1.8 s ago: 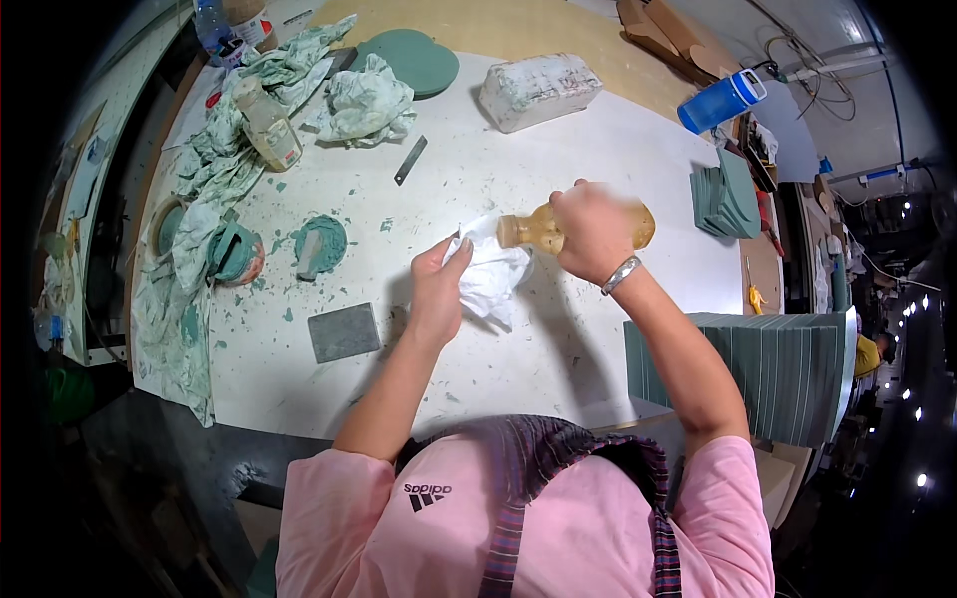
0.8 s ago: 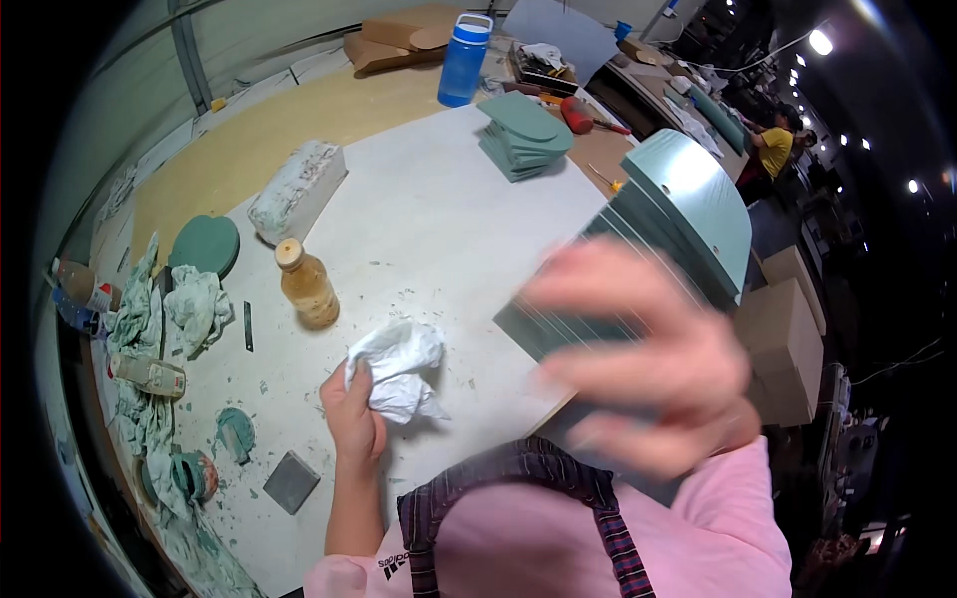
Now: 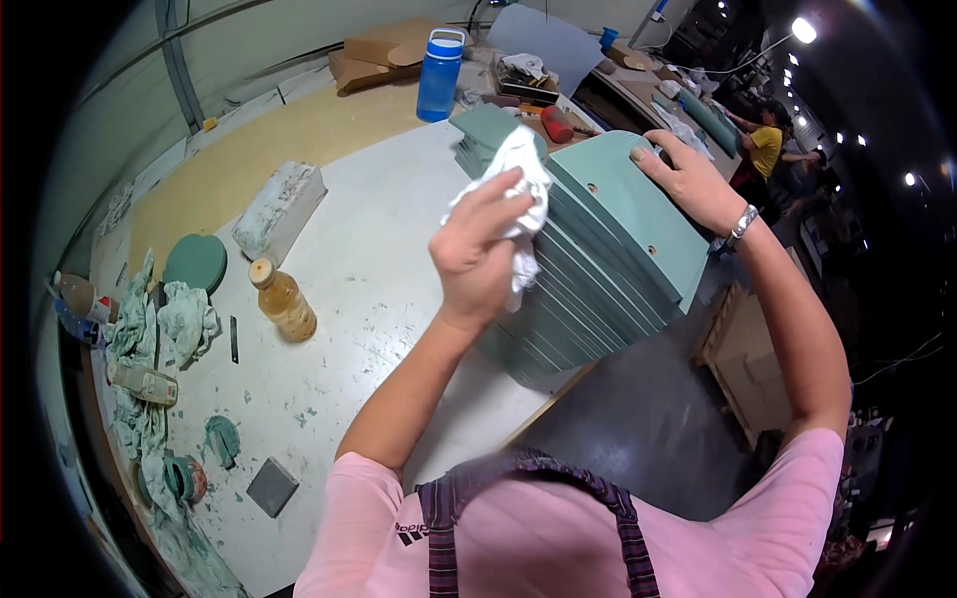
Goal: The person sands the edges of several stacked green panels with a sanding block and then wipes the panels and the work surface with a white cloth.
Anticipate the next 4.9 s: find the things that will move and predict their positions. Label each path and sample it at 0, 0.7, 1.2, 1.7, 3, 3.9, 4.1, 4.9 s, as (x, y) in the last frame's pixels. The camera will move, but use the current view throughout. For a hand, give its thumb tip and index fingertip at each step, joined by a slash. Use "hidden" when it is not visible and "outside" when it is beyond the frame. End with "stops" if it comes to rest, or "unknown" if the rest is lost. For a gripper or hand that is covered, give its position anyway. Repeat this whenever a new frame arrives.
white cloth: (511, 202) (512, 199) (517, 181) (493, 177) (504, 211) (508, 233) (516, 232) (528, 221)
left hand: (518, 233)/(543, 198) (506, 229)/(537, 200) (513, 198)/(533, 143) (507, 186)/(509, 149) (539, 209)/(527, 185) (532, 236)/(533, 215) (534, 232)/(540, 216) (559, 241)/(555, 204)
right hand: (638, 152)/(651, 137) (638, 161)/(649, 155) (628, 154)/(639, 146) (626, 153)/(634, 148) (647, 150)/(650, 144) stops

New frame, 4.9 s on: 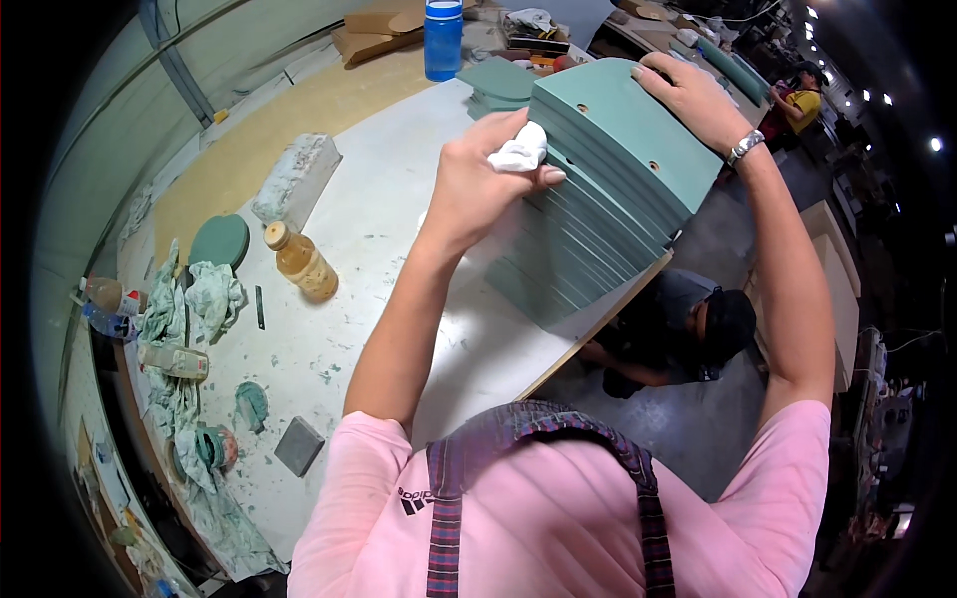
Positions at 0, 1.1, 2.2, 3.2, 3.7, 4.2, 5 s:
white cloth: (519, 151) (470, 260) (504, 274) (477, 311) (434, 316) (430, 314) (442, 315)
left hand: (552, 169)/(545, 132) (503, 267)/(535, 241) (471, 287)/(480, 264) (453, 337)/(472, 301) (430, 359)/(444, 326) (427, 355)/(441, 322) (443, 352)/(450, 326)
right hand: (638, 73)/(642, 71) (627, 64)/(639, 73) (627, 62)/(638, 62) (593, 66)/(597, 65) (627, 59)/(615, 52) unknown

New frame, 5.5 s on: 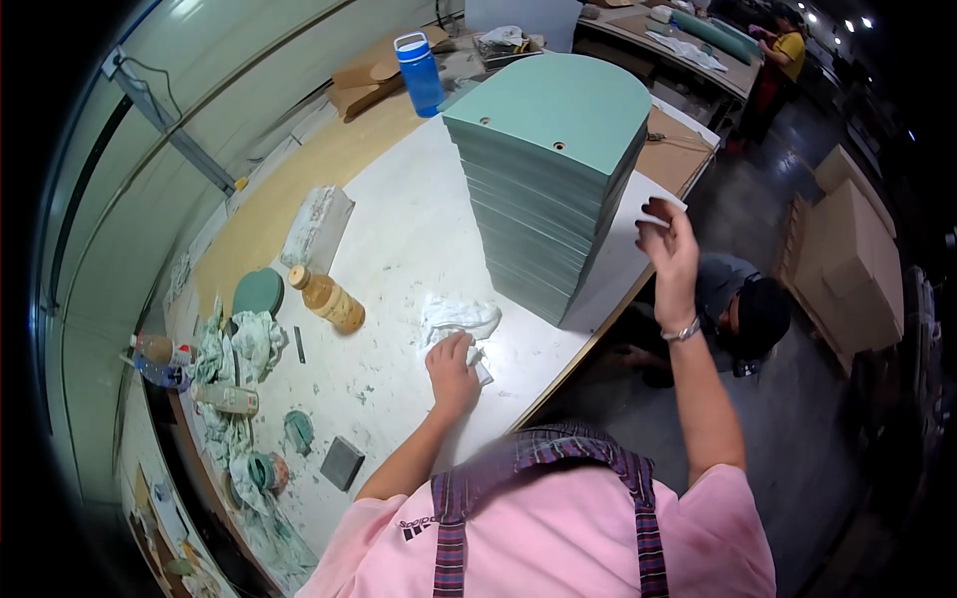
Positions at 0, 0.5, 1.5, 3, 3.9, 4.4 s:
bottle of amber liquid: (329, 300) (329, 300) (329, 300) (329, 300) (327, 291) (265, 350)
white cloth: (459, 329) (418, 332) (424, 357) (430, 352) (438, 368) (438, 368)
left hand: (468, 363)/(471, 338) (409, 348)/(412, 328) (429, 384)/(434, 365) (433, 382)/(436, 362) (359, 294)/(323, 281) (293, 343)/(269, 343)
right hand: (644, 230)/(652, 201) (549, 363)/(559, 338) (632, 456)/(636, 460) (604, 440)/(608, 441) (615, 422)/(617, 428) (628, 432)/(632, 437)

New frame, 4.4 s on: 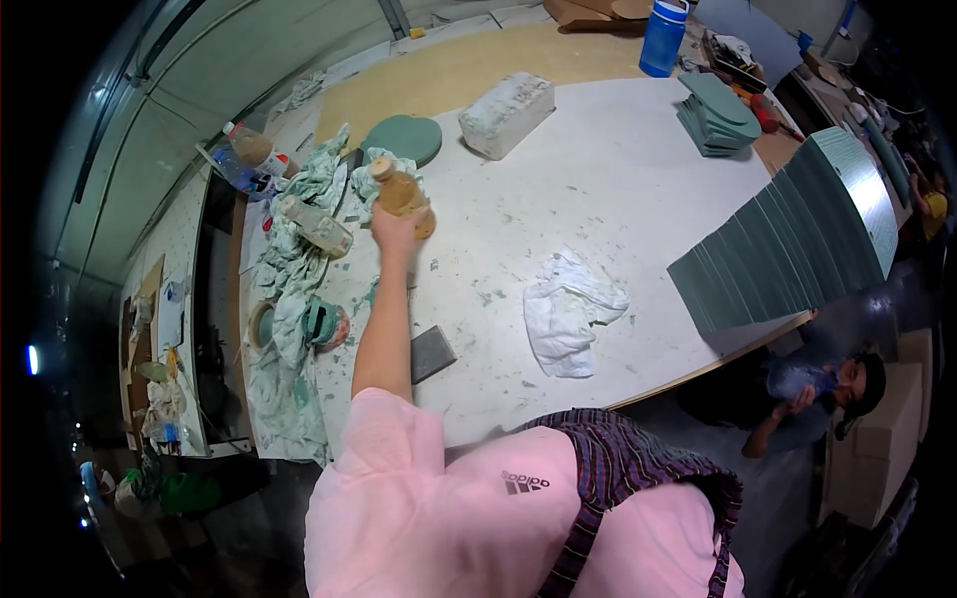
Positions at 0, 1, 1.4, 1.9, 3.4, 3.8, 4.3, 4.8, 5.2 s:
bottle of amber liquid: (404, 200) (361, 215) stops
white cloth: (568, 311) (561, 289) (507, 217) (460, 232) hidden hidden (427, 236) stops
stack of green arched panels: (822, 214) (822, 214) (822, 214) (822, 214) (822, 214) (822, 214) (822, 214) (822, 214) (816, 235)
left hand: (428, 208)/(398, 194) (561, 321)/(575, 298) (501, 239)/(515, 230) (426, 232)/(435, 219) (841, 158)/(834, 133) (818, 142)/(829, 136) (784, 124)/(780, 132) (721, 224)/(739, 213) (715, 244)/(739, 217)
right hand: (662, 454)/(662, 459) (658, 450)/(658, 455) (646, 488)/(645, 493) (659, 459)/(657, 466) (814, 305)/(862, 278) (805, 304)/(857, 274) (813, 314)/(847, 284) (851, 307)/(813, 290) (847, 295)/(807, 289)

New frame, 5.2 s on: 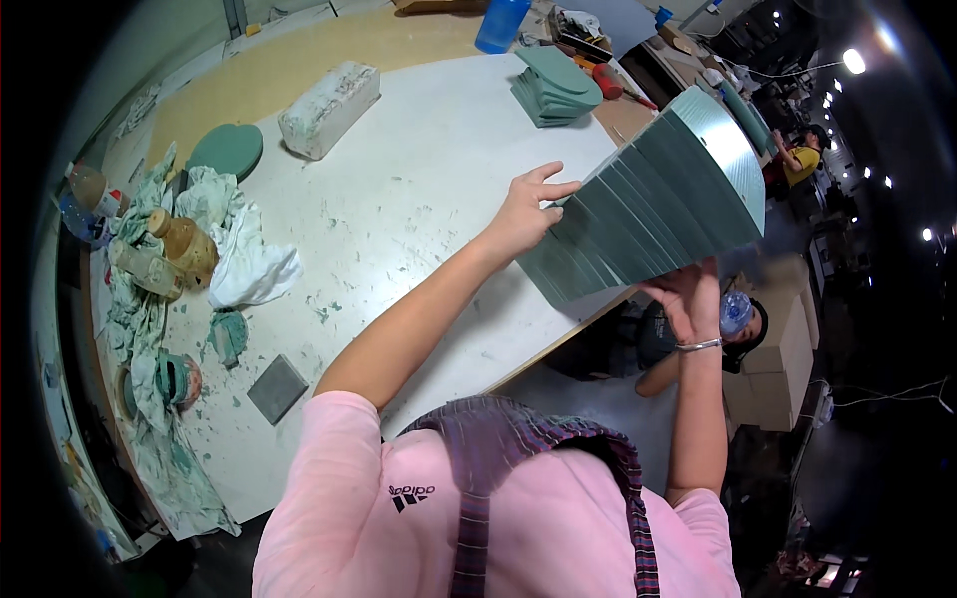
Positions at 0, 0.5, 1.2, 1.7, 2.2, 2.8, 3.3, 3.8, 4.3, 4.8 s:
stack of green arched panels: (670, 191) (669, 194) (679, 193) (676, 187) (695, 188) (616, 195) (432, 288) (422, 304) (375, 290) (372, 179)
left hand: (556, 214)/(580, 183) (563, 216)/(579, 191) (584, 179)/(589, 179) (638, 102)/(615, 143) (680, 135)/(651, 157) (571, 138)/(561, 149) (385, 352)/(364, 298) (360, 341)/(340, 311) (375, 343)/(352, 309) (403, 233)/(406, 229)
right hand: (710, 243)/(663, 242) (715, 240)/(672, 237) (715, 244)/(674, 239) (703, 215)/(678, 200) (702, 230)/(675, 212) (648, 238)/(616, 226) (453, 274)/(429, 279) (443, 288)/(425, 293) (392, 221)/(402, 226) (340, 162)/(336, 131)

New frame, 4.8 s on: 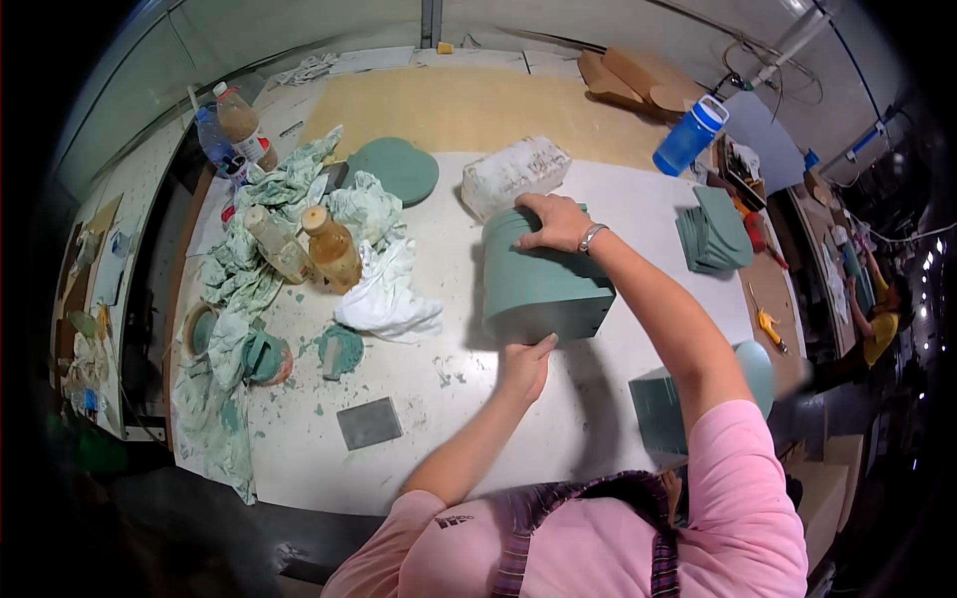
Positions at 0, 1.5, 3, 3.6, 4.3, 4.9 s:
stack of green arched panels: (544, 275) (519, 258) (548, 260) stops
single green arched panel: (752, 377) (752, 377) (743, 397) (750, 400) (742, 408) (583, 373)
left hand: (550, 334)/(551, 329) (543, 160)/(539, 158) (695, 431)/(706, 407) (720, 422)/(721, 390) (690, 430)/(706, 398) (545, 406)/(545, 377)
right hand: (520, 245)/(522, 207) (572, 301)/(596, 266) (755, 434)/(743, 440) (766, 435)/(748, 446) (751, 435)/(729, 457) (670, 491)/(674, 483)

